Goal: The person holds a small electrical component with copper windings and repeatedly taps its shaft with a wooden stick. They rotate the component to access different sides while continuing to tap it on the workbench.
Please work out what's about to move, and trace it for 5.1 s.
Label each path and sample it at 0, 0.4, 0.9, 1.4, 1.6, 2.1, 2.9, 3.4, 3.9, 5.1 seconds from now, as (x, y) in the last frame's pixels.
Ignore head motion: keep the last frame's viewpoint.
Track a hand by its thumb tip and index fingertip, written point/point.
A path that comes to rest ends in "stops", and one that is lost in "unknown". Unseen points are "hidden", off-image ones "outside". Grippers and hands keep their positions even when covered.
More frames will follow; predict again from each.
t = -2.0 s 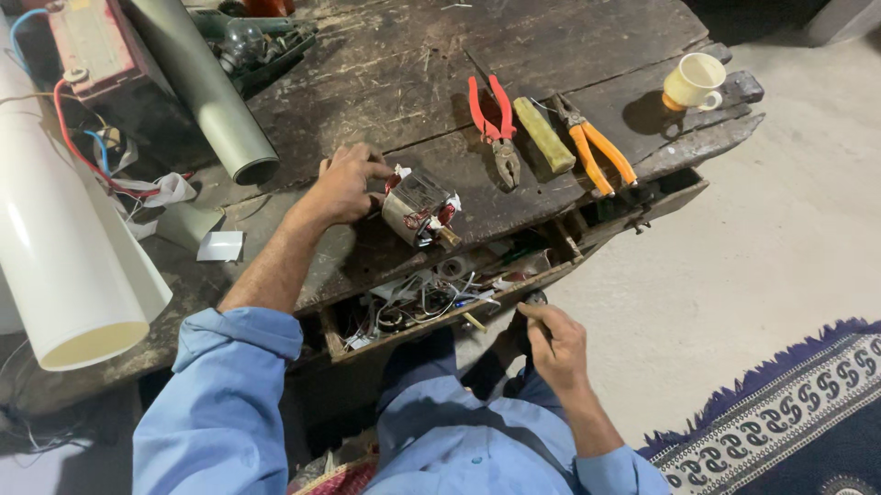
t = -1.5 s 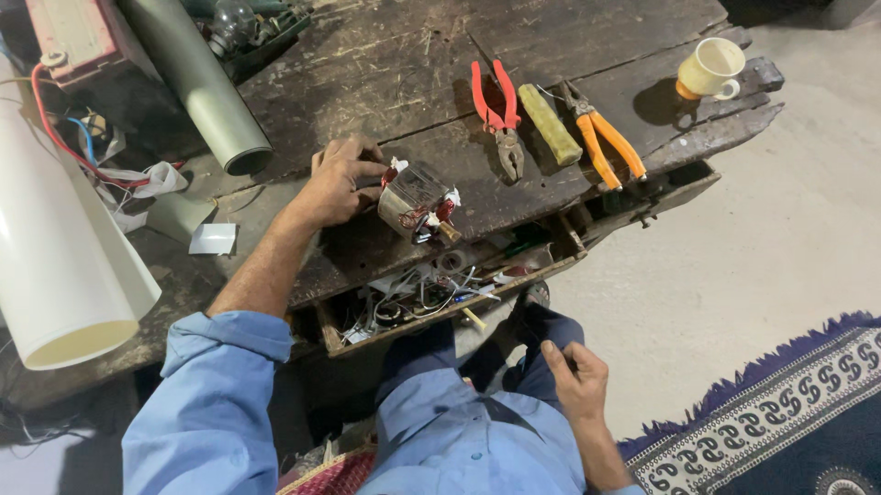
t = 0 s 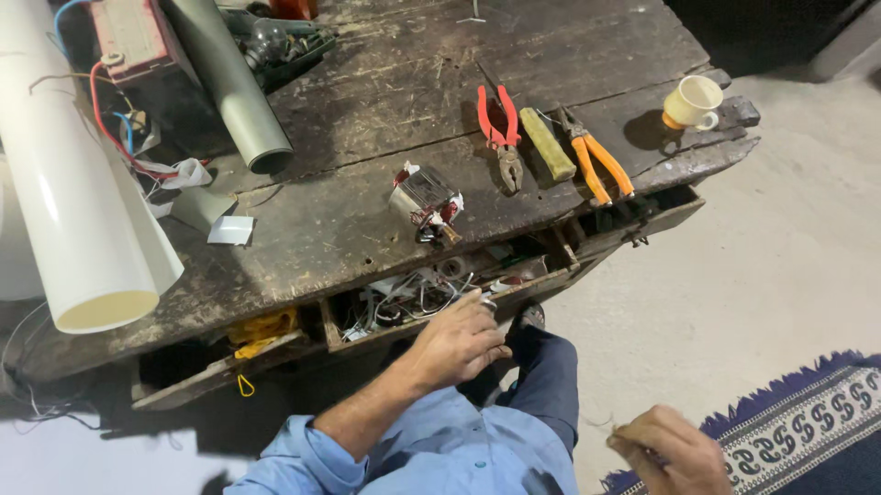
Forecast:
thin copper wire: (600, 424) (444, 274) (443, 275) (463, 250) (469, 259) (457, 260) (451, 248) (452, 247) (382, 198) (475, 237)
left hand: (504, 357)/(503, 338) (430, 285)/(444, 307) (405, 254)/(414, 276) (374, 186)/(370, 168) (400, 170)/(398, 150) (407, 168)/(423, 154) (382, 173)/(388, 158) (387, 175)/(384, 161) (384, 172)/(383, 162) (387, 199)/(402, 161)
right hand: (612, 444)/(620, 434) (466, 270)/(461, 265) (466, 300)/(462, 286) (489, 274)/(493, 274) (488, 271)/(490, 273) (461, 266)/(466, 265) (451, 261)/(458, 255) (454, 255)/(460, 234) (460, 250)/(451, 225) (500, 246)/(494, 228)

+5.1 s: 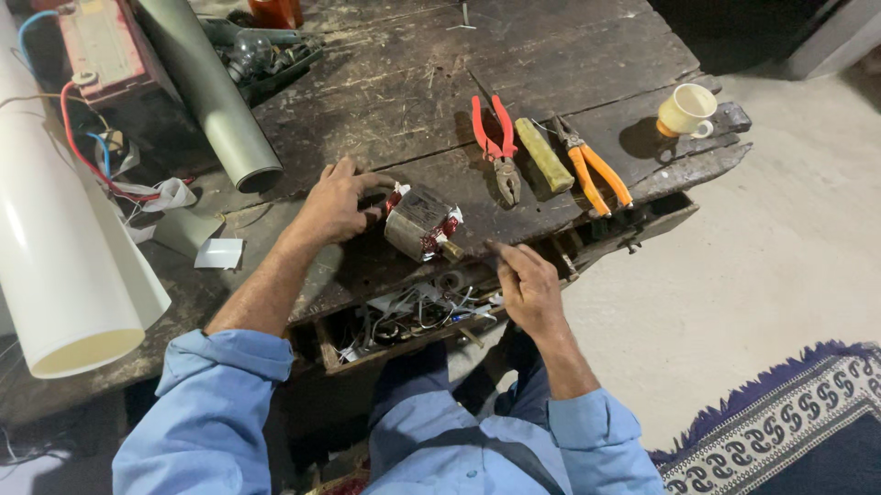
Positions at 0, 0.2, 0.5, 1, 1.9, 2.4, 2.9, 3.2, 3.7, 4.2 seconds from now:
thin copper wire: (475, 253) (479, 264) (486, 273) (507, 308) (517, 365) (555, 367) (441, 278) (449, 287) (462, 275) (454, 266)
left hand: (383, 215)/(397, 176) (387, 215)/(397, 185) (387, 220)/(397, 193) (393, 246)/(405, 176) (446, 270)/(434, 196) (536, 374)/(525, 355) (406, 275)/(416, 289) (418, 273)/(425, 277) (413, 199)/(411, 178) (420, 195)/(428, 174)
right hand: (501, 261)/(495, 243) (504, 286)/(495, 271) (533, 323)/(523, 307) (547, 349)/(542, 337) (539, 388)/(557, 409) (571, 370)/(578, 362) (473, 294)/(466, 278) (474, 294)/(474, 283) (476, 282)/(473, 273) (453, 277)/(460, 274)

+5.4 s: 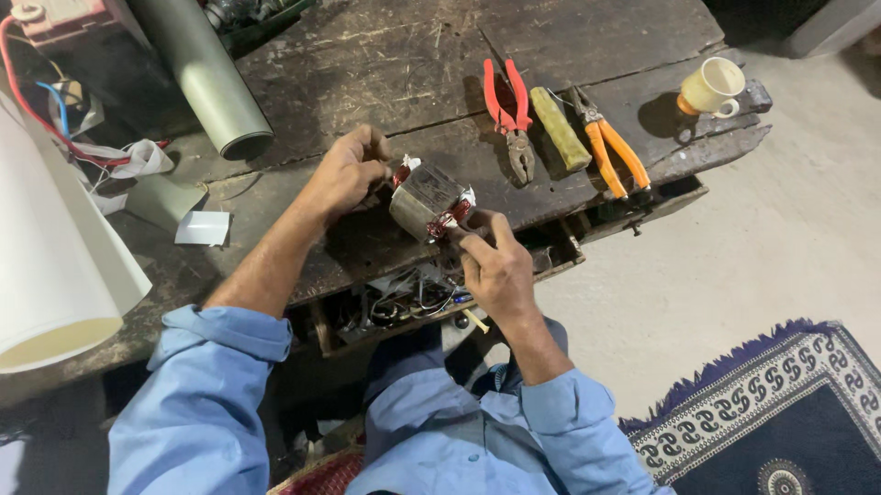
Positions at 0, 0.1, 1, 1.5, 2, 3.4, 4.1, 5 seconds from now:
thin copper wire: hidden hidden (463, 235) (492, 229) (490, 226) (492, 288) (502, 316) hidden
left hand: (401, 160)/(404, 142) (378, 167)/(385, 155) (388, 191)/(402, 158) (398, 192)/(413, 155) (391, 188)/(403, 154) (392, 189)/(416, 130) (446, 244)/(444, 186) (383, 262)/(320, 175)
right hand: (466, 250)/(457, 236) (465, 249)/(459, 236) (474, 251)/(475, 232) (506, 238)/(506, 224) (508, 239)/(509, 224) (527, 329)/(521, 312) (527, 345)/(548, 374) (414, 265)/(492, 159)

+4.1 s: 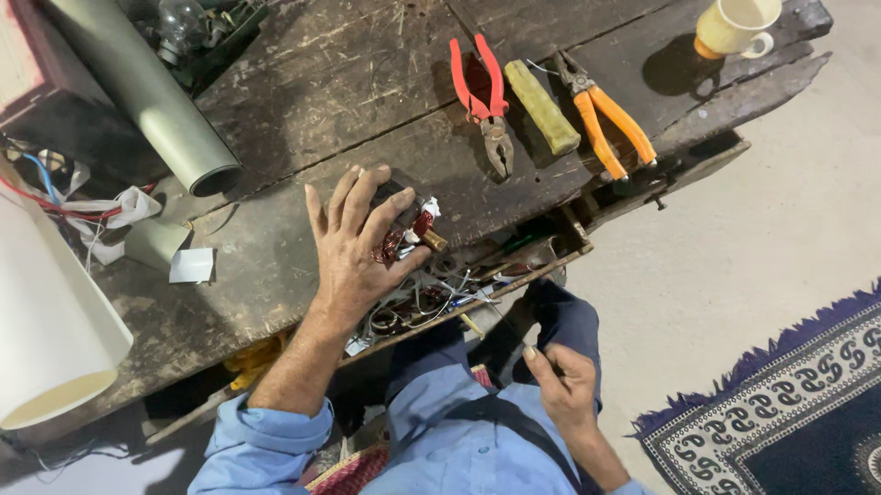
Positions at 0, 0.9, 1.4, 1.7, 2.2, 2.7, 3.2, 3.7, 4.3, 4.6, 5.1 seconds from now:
motor stator with copper windings: (399, 220) (386, 224) (403, 245) (454, 269) (433, 330) (503, 250) (411, 217) stops
thin copper wire: (501, 319) hidden hidden hidden hidden hidden hidden hidden (520, 350) (514, 294) (427, 282)
left hand: (424, 254)/(407, 197) (350, 287)/(268, 211) (293, 289)/(241, 231) (297, 285)/(267, 236) (295, 287)/(268, 241) (297, 288)/(267, 242) (291, 288)/(258, 240) (291, 290)/(277, 275) (487, 318)/(491, 298) (506, 329)/(502, 310) (379, 260)/(396, 275)
right hand: (528, 349)/(553, 378) (382, 286)/(439, 169) (412, 295)/(425, 199) (447, 293)/(473, 219) (465, 388)/(477, 284) (560, 307)/(497, 199) (399, 259)/(429, 182) (500, 250)/(522, 226) (538, 371)/(539, 366) (540, 299)/(544, 298) (464, 303)/(453, 286)

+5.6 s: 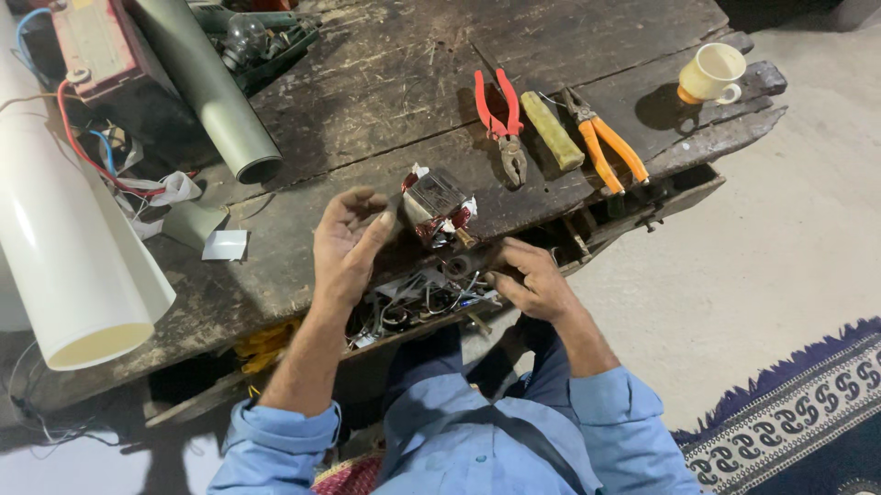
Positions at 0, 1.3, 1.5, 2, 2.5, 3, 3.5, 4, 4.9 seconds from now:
thin copper wire: (471, 264) (458, 252) (453, 251) (386, 204) (431, 215) (480, 227) (497, 275) (502, 287) (529, 365)
left hand: (383, 219)/(371, 191) (395, 186)/(392, 159) (395, 188)/(390, 164) (378, 189)/(375, 185) (386, 205)/(389, 186) (405, 201)/(412, 157) (403, 201)/(404, 174) (438, 267)/(414, 172) (447, 262)/(439, 186)
right hand: (493, 279)/(488, 266) (462, 274)/(462, 256) (462, 274)/(457, 256) (459, 248)/(462, 219) (463, 263)/(470, 230) (503, 245)/(496, 223) (530, 306)/(526, 295) (525, 306)/(535, 313) (558, 398)/(576, 418)

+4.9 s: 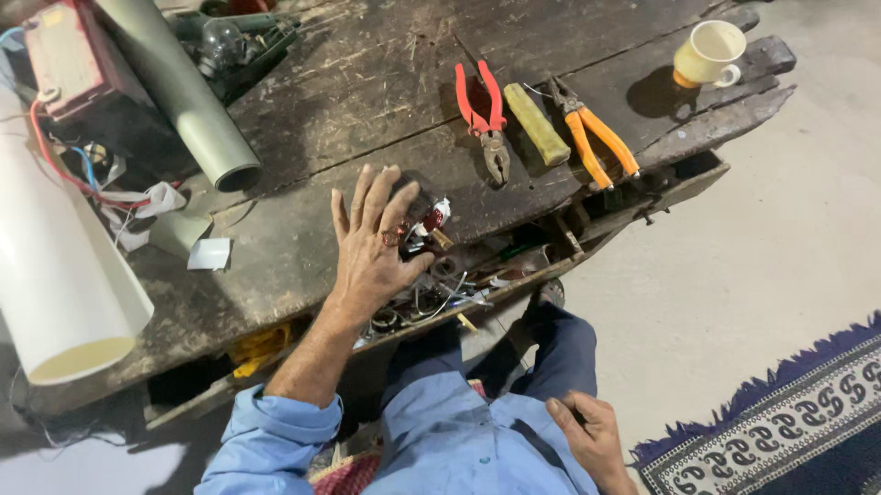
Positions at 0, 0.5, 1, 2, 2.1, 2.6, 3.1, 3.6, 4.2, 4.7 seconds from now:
thin copper wire: (520, 366) (546, 384) (428, 270) (445, 286) (445, 285) (435, 288) (465, 256) (439, 277) (434, 261) (377, 203)
left hand: (429, 265)/(414, 189) (519, 382)/(507, 368) (389, 262)/(388, 279) (420, 249)/(415, 269) (410, 249)/(406, 252) (411, 231)/(377, 179) (412, 202)/(435, 166) (388, 183)/(400, 153) (391, 185)/(389, 162) (389, 174)/(384, 160)
right hand: (549, 400)/(568, 420) (568, 385)/(574, 383) (474, 298)/(458, 278) (452, 308)/(464, 299) (454, 307)/(467, 300) (447, 303)/(460, 296) (443, 295)/(460, 296) (442, 290)/(448, 277) (441, 276)/(449, 267) (446, 257)/(452, 233)

